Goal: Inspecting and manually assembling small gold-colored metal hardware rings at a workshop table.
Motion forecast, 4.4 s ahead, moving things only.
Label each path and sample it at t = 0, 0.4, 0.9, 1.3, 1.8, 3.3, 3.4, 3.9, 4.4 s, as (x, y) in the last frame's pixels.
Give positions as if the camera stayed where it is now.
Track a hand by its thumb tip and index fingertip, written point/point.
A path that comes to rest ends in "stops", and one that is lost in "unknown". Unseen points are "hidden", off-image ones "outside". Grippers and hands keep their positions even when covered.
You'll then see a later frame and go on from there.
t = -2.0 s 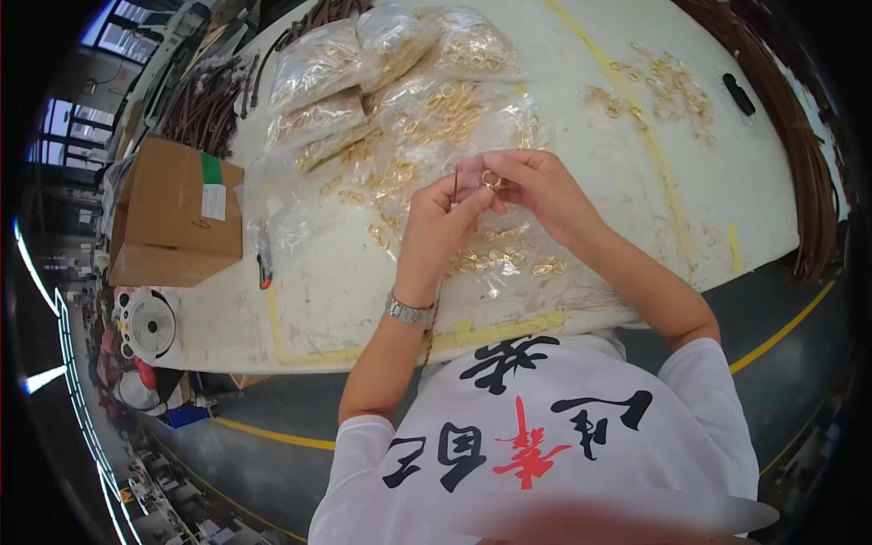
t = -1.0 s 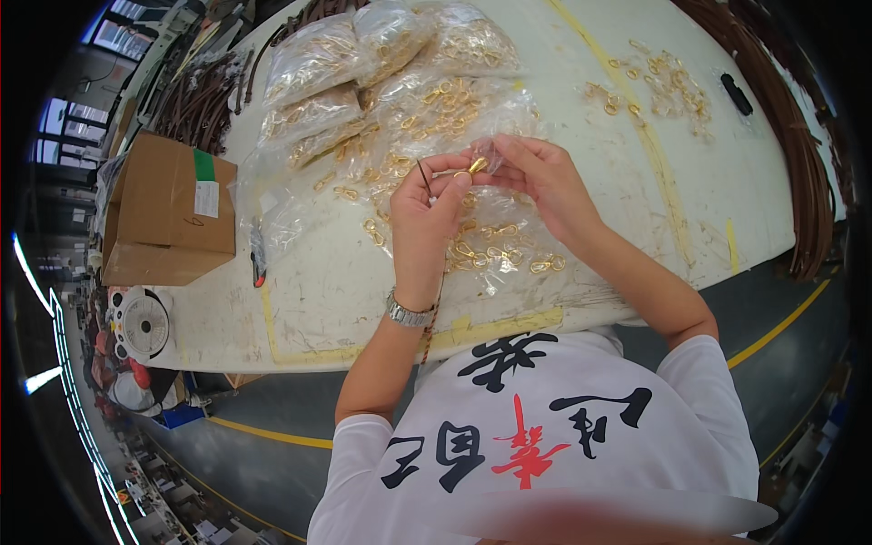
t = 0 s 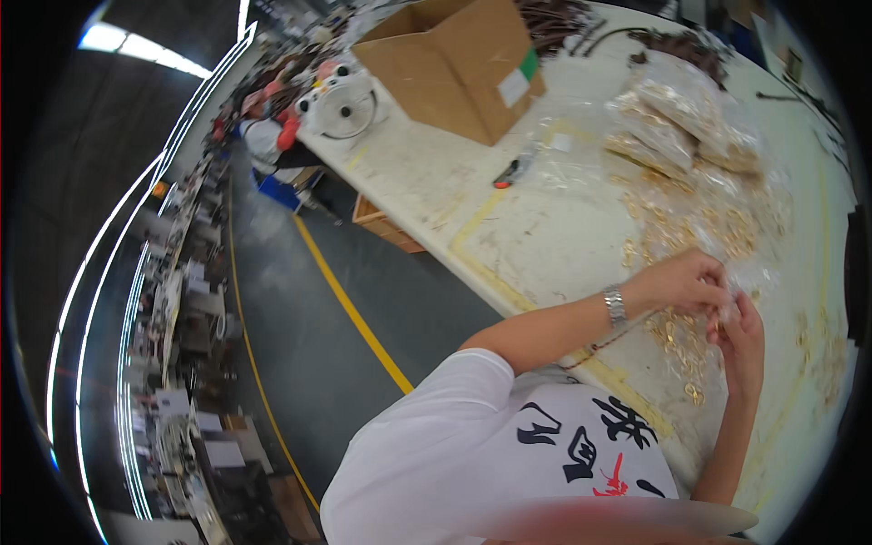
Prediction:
thin metal pin tool on a cord: (708, 281) (720, 286) (714, 296) (709, 305) (715, 304) (700, 267) (706, 258) (691, 263) (699, 271)
gold swivel clasp: (725, 300) (720, 303) (715, 308) (710, 312) (715, 315) hidden hidden hidden hidden
small clear plastic bag: (729, 302) (731, 300) (732, 297) (706, 315) (714, 309) hidden hidden hidden hidden
small clear plastic bag: hidden hidden hidden hidden hidden (738, 287) (744, 291) (732, 299) (711, 298)
left hand: (727, 299)/(722, 302) (720, 288)/(714, 283) (722, 269)/(723, 283) (701, 312)/(726, 303) (707, 307)/(727, 297) (706, 281)/(707, 290) (706, 272)/(708, 282) (707, 270)/(709, 275) (709, 295)/(706, 297)
right hand: (727, 305)/(721, 284) (720, 305)/(716, 295) (745, 311)/(734, 315) (718, 308)/(704, 307) (724, 305)/(711, 315) (734, 291)/(741, 294) (738, 296)/(744, 297) (729, 307)/(737, 302) (710, 309)/(718, 309)

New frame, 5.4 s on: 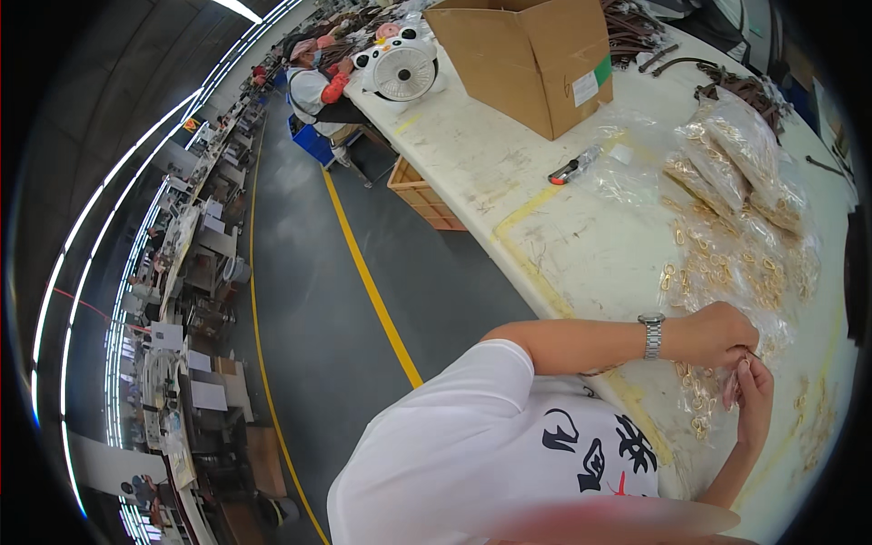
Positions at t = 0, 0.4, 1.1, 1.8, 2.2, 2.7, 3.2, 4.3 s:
thin metal pin tool on a cord: (748, 352) (748, 351) (735, 334) (737, 308) (735, 307) (732, 310) (734, 319) (751, 326)
gold swivel clasp: hidden hidden (748, 354) (747, 327) (749, 339) (750, 339) (753, 345) hidden
left hand: (743, 356)/(741, 348) (751, 360)/(752, 355) (740, 360)/(739, 368) (746, 336)/(746, 338) (746, 334)/(750, 332) (744, 336)/(751, 328) (750, 340)/(755, 330) (745, 342)/(739, 343)
right hand: (745, 359)/(735, 366) (782, 354)/(770, 341) (765, 350)/(750, 340) (776, 351)/(760, 342) (773, 350)/(759, 341) (777, 353)/(763, 342) (767, 351)/(756, 337) (747, 358)/(749, 344)

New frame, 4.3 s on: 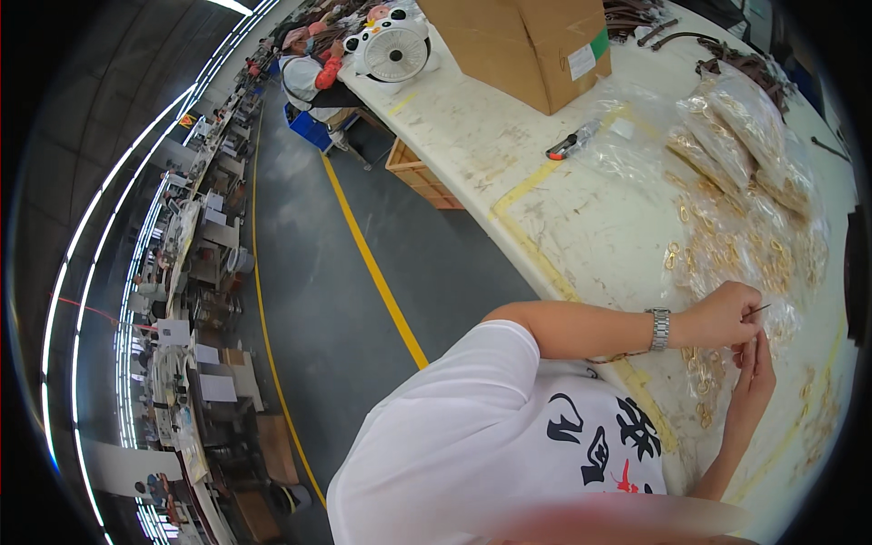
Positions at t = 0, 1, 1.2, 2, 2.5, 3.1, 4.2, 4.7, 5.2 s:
thin metal pin tool on a cord: (758, 309) hidden hidden (749, 285) (727, 258) (728, 298) (730, 301) (727, 320) (732, 314)
small clear plastic bag: hidden hidden hidden hidden hidden (755, 316) (756, 328) (754, 334) (768, 334)
left hand: (751, 326)/(745, 327) (742, 347)/(740, 351) (746, 342)/(745, 351) (753, 306)/(754, 308) (743, 277)/(744, 297) (746, 323)/(745, 327) (745, 337)/(740, 345) (742, 352)/(735, 363) (746, 349)/(740, 360)
right hand: (754, 342)/(755, 327) (762, 351)/(758, 341) (760, 347)/(756, 337) (810, 372)/(821, 363) (758, 269)/(759, 264) (759, 319)/(753, 312) (766, 337)/(761, 335) (760, 339)/(757, 337) (774, 334)/(766, 331)

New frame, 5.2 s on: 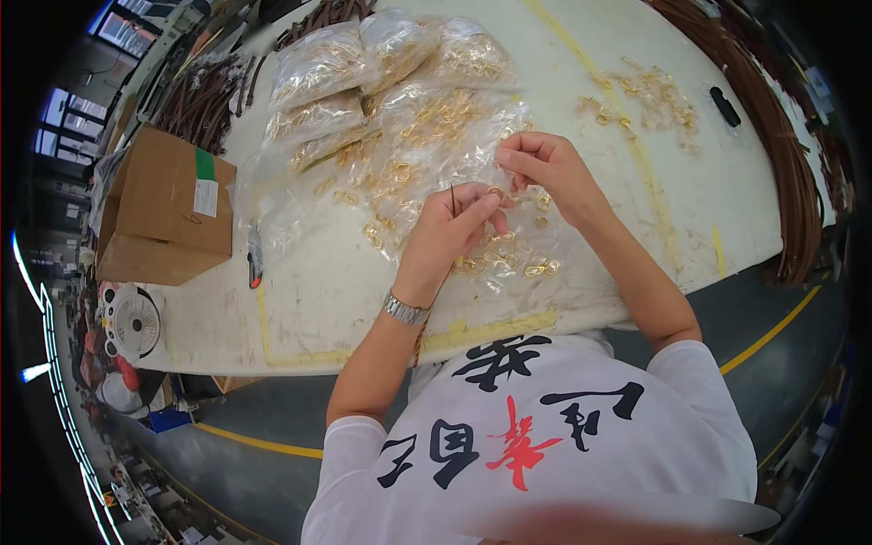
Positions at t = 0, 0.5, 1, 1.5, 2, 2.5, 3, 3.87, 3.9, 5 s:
thin metal pin tool on a cord: (452, 200) (442, 199) (438, 206) (420, 188) (418, 193) (429, 197) (439, 189) (440, 192) (441, 192) hidden
gold swivel clasp: (493, 195) (489, 186) (476, 194) (467, 170) (474, 177) (479, 174) (482, 177) hidden hidden hidden
small clear plastic bag: (499, 161) (486, 163) (473, 180) (496, 154) (490, 170) (484, 168) (477, 172) (458, 188) (459, 187) (484, 191)
left hand: (496, 198)/(509, 205) (488, 195)/(497, 191) (475, 200)/(488, 203) (463, 176)/(475, 180) (463, 179)/(472, 171) (469, 177)/(462, 159) (468, 170)/(476, 159) (465, 178)/(472, 180) (464, 178)/(472, 179) (476, 197)/(492, 170)
right hand: (501, 154)/(495, 162) (498, 152)/(480, 157) (481, 173)/(466, 179) (512, 134)/(492, 149) (505, 149)/(486, 162) (498, 155)/(476, 170) (488, 165)/(476, 187) (476, 203)/(482, 209) (477, 204)/(484, 209) (492, 188)/(492, 202)

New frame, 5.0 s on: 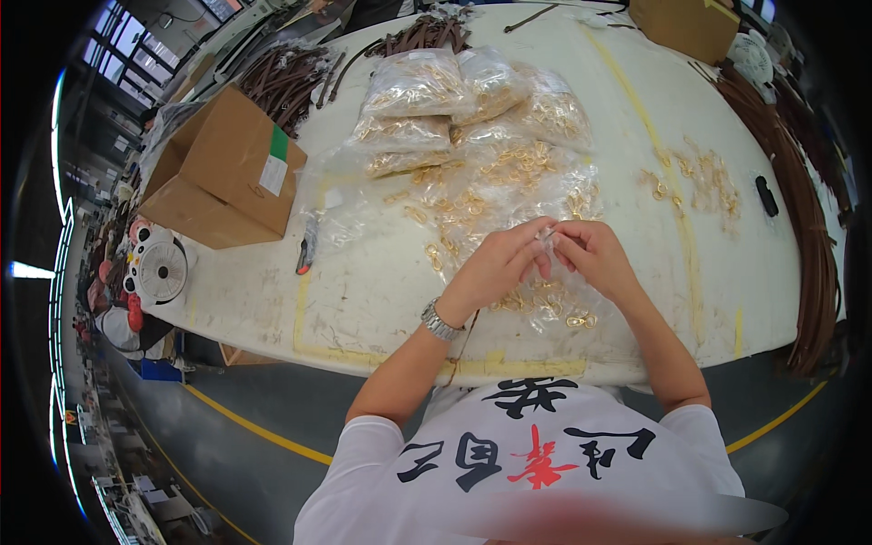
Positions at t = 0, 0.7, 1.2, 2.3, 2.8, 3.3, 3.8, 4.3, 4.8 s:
thin metal pin tool on a cord: hidden hidden hidden (502, 200) (505, 208) (507, 217) (508, 212) (496, 230) (511, 209)
gold swivel clasp: hidden hidden hidden hidden (507, 190) (531, 214) (530, 227) (539, 223) (545, 209)
small clear plastic bag: hidden hidden hidden hidden (507, 197) (530, 210) (530, 218) (533, 223) (538, 213)
left hand: (540, 242)/(557, 221) (536, 243)/(552, 223) (532, 235)/(545, 225) (512, 199)/(525, 203) (495, 185)/(497, 181) (527, 218)/(525, 206) (523, 218)/(524, 228) (520, 226)/(517, 223) (528, 216)/(532, 220)
right hand: (553, 238)/(550, 251) (547, 237)/(545, 251) (566, 227)/(565, 237) (539, 162)/(539, 157) (517, 177)/(516, 179) (540, 214)/(531, 201) (541, 223)/(539, 217) (543, 225)/(539, 222) (551, 215)/(546, 208)

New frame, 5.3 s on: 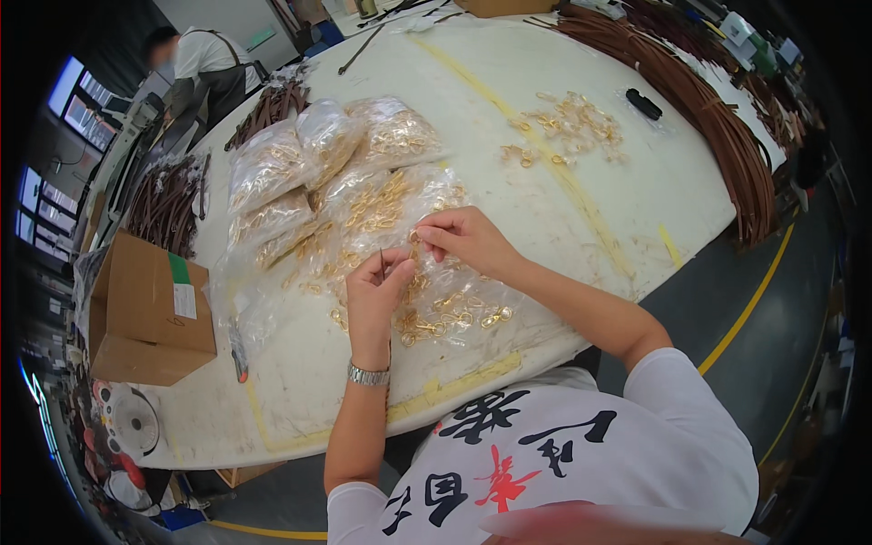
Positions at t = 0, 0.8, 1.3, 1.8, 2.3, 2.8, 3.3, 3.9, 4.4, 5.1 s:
thin metal pin tool on a cord: (381, 263) (403, 261) (401, 256) (388, 258) (368, 259) (379, 266) (382, 263) (372, 261) (372, 268) (376, 260)
gold swivel clasp: (414, 243) (420, 249) (421, 253) (407, 253) (395, 255) (407, 245) (410, 247) (422, 255) (401, 260) (412, 260)
small clear plastic bag: (417, 240) (423, 239) (410, 243) (423, 233) (430, 228) (421, 236) (400, 246) (410, 257) (401, 269) (404, 258)
left hand: (410, 261)/(410, 253) (423, 258)/(427, 263) (422, 258)/(430, 258) (413, 256)/(418, 259) (394, 249)/(402, 244) (401, 253)/(402, 241) (405, 254)/(394, 236) (398, 251)/(404, 242) (400, 263)/(405, 258) (406, 258)/(404, 257)
right hand: (422, 233)/(415, 238) (429, 238)/(429, 242) (420, 231)/(412, 239) (431, 219)/(420, 228) (435, 213)/(426, 225) (428, 223)/(418, 228) (419, 237)/(405, 245) (425, 233)/(415, 252) (415, 252)/(421, 277) (420, 262)/(423, 269)

